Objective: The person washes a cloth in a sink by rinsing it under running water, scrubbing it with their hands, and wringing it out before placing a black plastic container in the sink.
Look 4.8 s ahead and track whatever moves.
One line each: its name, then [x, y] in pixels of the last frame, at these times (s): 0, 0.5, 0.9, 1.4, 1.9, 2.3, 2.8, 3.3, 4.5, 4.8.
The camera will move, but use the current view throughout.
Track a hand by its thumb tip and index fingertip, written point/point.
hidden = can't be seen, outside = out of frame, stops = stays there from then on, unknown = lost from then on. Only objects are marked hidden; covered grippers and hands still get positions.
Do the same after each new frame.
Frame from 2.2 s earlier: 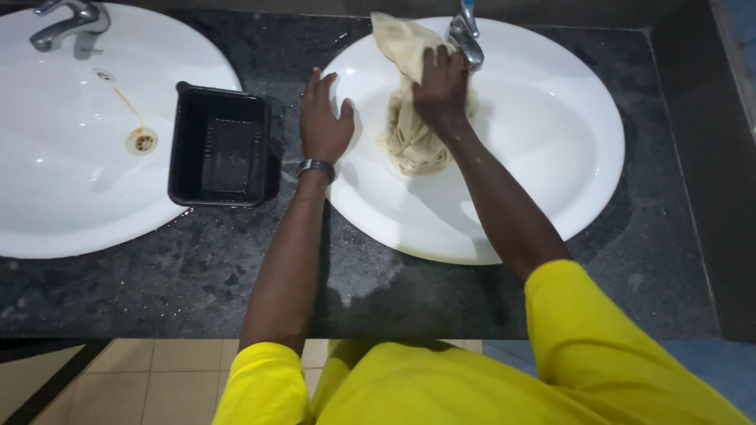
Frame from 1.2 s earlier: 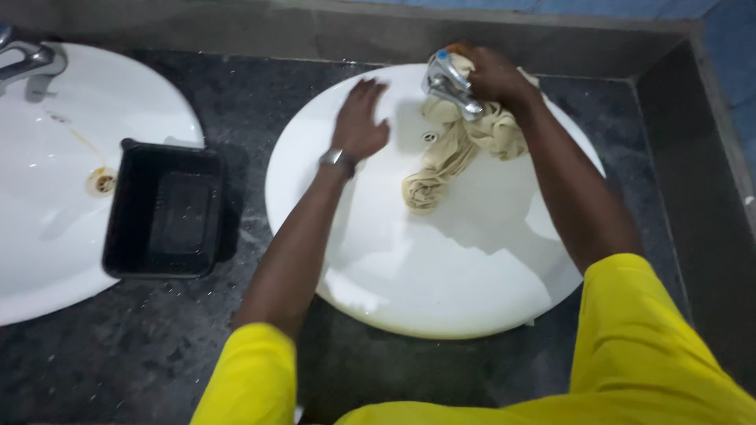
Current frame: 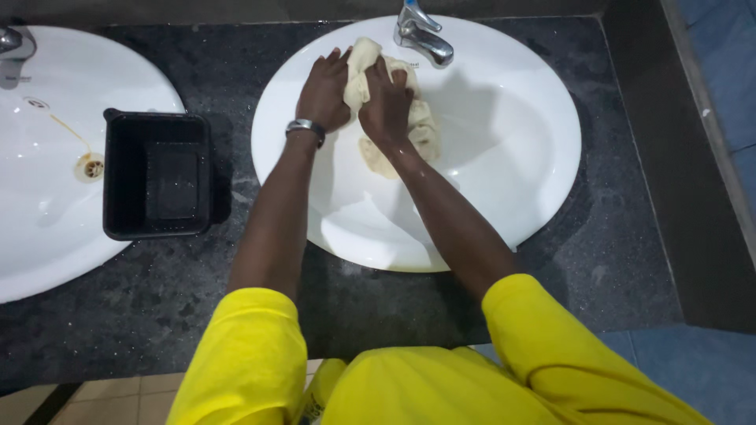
cream cloth: [396, 112] [467, 116] [414, 142] [505, 165] [394, 140] [407, 138] [399, 136] [376, 124] [392, 142] [412, 154]
left hand: [344, 98]/[359, 65] [341, 90]/[370, 74] [346, 88]/[363, 70] [347, 93]/[363, 83] [350, 87]/[358, 81] stops
right hand: [384, 97]/[380, 66] [491, 103]/[502, 67] [363, 172]/[365, 127] [440, 176]/[445, 165] [391, 110]/[385, 87] [420, 110]/[417, 92] [398, 99]/[413, 94] [419, 88]/[398, 85] [414, 101]/[419, 90] [439, 113]/[449, 99]

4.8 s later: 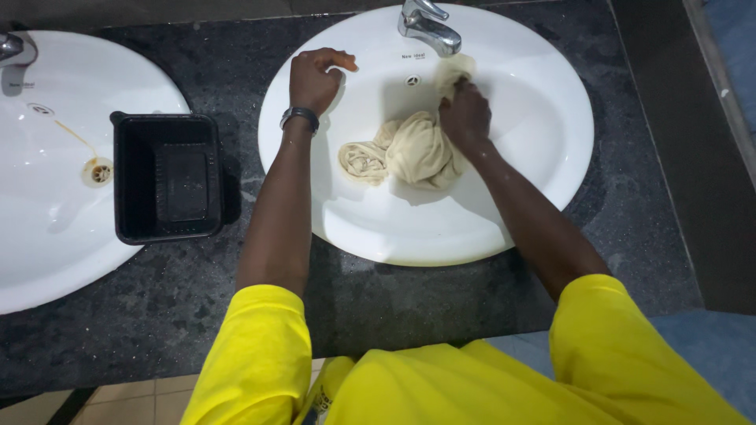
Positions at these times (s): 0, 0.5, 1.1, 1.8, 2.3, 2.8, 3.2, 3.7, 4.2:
cream cloth: [416, 144] [405, 133] [401, 131] [437, 177] [456, 131] [400, 204] [436, 142] stops
left hand: [334, 76]/[354, 67] [337, 71]/[356, 62] [341, 69]/[358, 63] [344, 71]/[361, 64] [339, 78]/[357, 69] [390, 168]/[380, 168] [382, 203]/[381, 198] [379, 195]/[384, 194] [379, 196]/[385, 192]
right hand: [443, 100]/[454, 85] [421, 104]/[423, 76] [415, 88]/[426, 80] [403, 183]/[405, 152] [449, 146]/[454, 105] [400, 192]/[390, 176] [430, 140]/[424, 99] [430, 152]/[430, 111] [426, 153]/[429, 110]

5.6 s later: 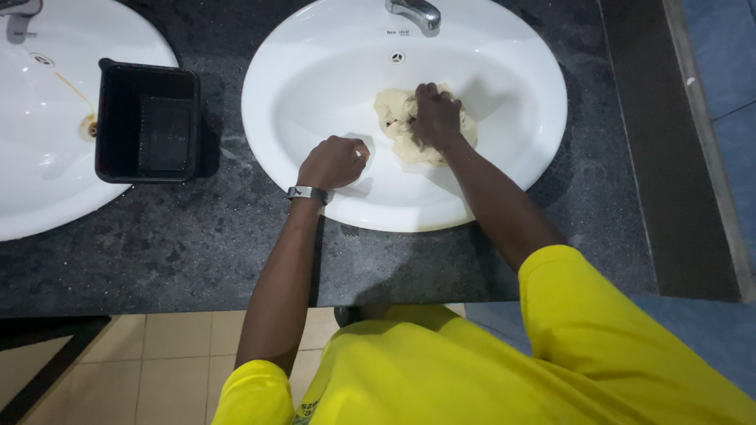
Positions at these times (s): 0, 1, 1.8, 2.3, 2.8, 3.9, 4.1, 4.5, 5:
cream cloth: [416, 122] [417, 109] [334, 138] outside outside [15, 91] [8, 105] [32, 102] outside
left hand: [360, 158]/[366, 157] [359, 158]/[365, 158] [312, 132]/[293, 88] outside outside outside outside/[28, 56] outside/[22, 60] outside/[31, 49]
right hand: [414, 123]/[420, 92] [422, 91]/[420, 72] [329, 134]/[328, 102] outside outside outside/[13, 48] outside outside outside

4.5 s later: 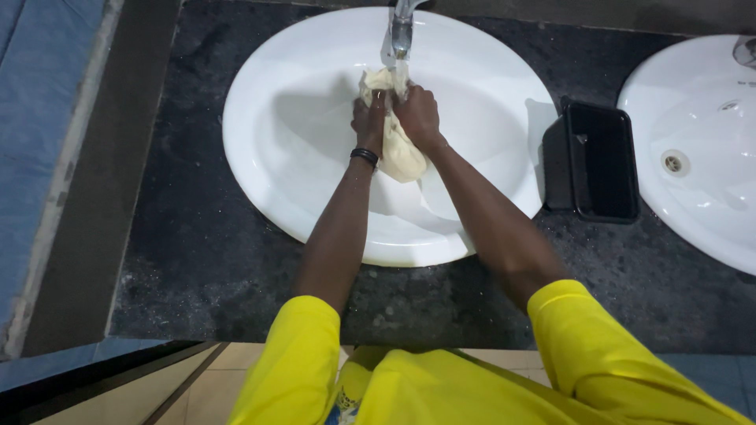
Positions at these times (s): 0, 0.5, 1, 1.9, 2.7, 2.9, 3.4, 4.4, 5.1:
cream cloth: [396, 130] [392, 120] [410, 111] [404, 115] [402, 108] [403, 108] [403, 109] [407, 111] [409, 119]
left hand: [380, 90]/[370, 97] [363, 90]/[386, 88] [361, 92]/[376, 99] [365, 88]/[387, 86] [376, 85]/[388, 107] [381, 86]/[390, 110] [378, 87]/[391, 105] [379, 93]/[386, 94] [371, 85]/[391, 84]
right hand: [391, 94]/[399, 93] [379, 89]/[398, 68] [423, 99]/[443, 61] [427, 85]/[409, 93] [421, 67]/[436, 69] [422, 69]/[436, 70] [419, 71]/[433, 71] [421, 72]/[434, 72] [439, 83]/[430, 93]

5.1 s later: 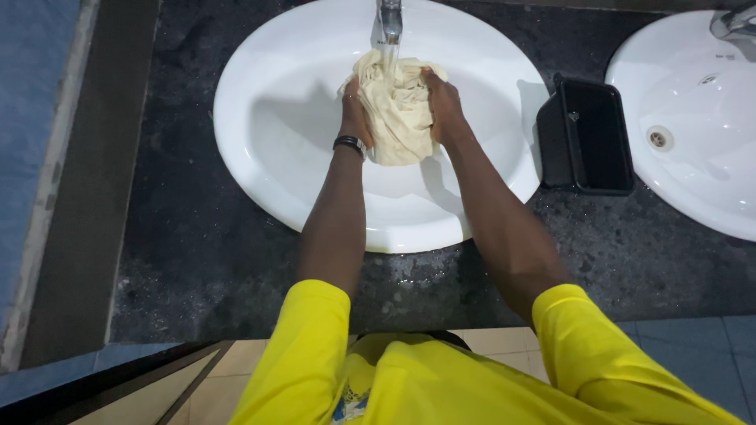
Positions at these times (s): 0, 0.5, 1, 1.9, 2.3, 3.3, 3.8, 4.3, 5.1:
cream cloth: [396, 109] [393, 110] [394, 110] [391, 102] [393, 103] [408, 107] [531, 68] [739, 87] [666, 101]
chrome lever tap: [390, 14] [390, 14] [390, 14] [390, 14] [397, 0] [385, 22] stops
left hand: [354, 75]/[375, 74] [356, 76]/[376, 75] [357, 77]/[377, 75] [350, 83]/[376, 74] [350, 86]/[373, 73] [362, 74]/[392, 62] [500, 17]/[514, 20] [702, 37]/[679, 56] [646, 116]/[631, 118]
right hand: [424, 69]/[415, 81] [423, 71]/[422, 89] [423, 71]/[418, 83] [422, 17]/outside [430, 12]/outside [455, 82]/[414, 91] unknown

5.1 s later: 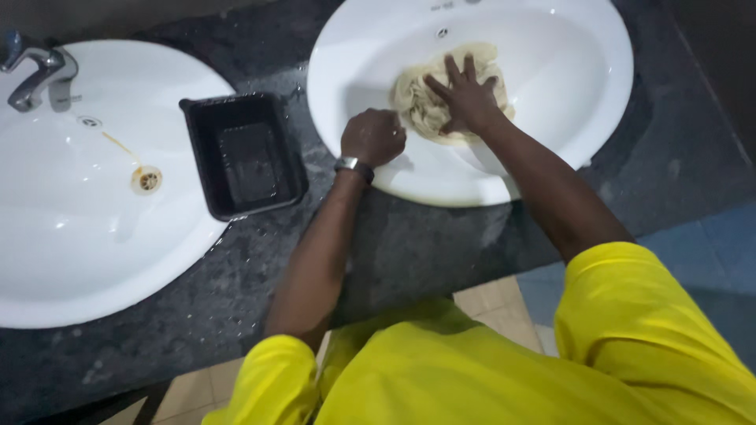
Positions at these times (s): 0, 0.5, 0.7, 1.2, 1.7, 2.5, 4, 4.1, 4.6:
cream cloth: [446, 97] [430, 150] [371, 126] [506, 143] [444, 126] [470, 119] [469, 152] stops
left hand: [400, 130]/[392, 132] [384, 129]/[379, 126] [378, 109]/[359, 85] [385, 145]/[378, 136] [380, 153]/[373, 131] [406, 166]/[393, 130] [414, 135]/[414, 125] [416, 136]/[416, 124] [419, 138]/[419, 114]
right hand: [442, 133]/[427, 76] [427, 160]/[426, 110] [367, 123]/[380, 79] [491, 152]/[467, 127] [427, 119]/[428, 97] [461, 123]/[440, 100] [467, 139]/[438, 120] stops

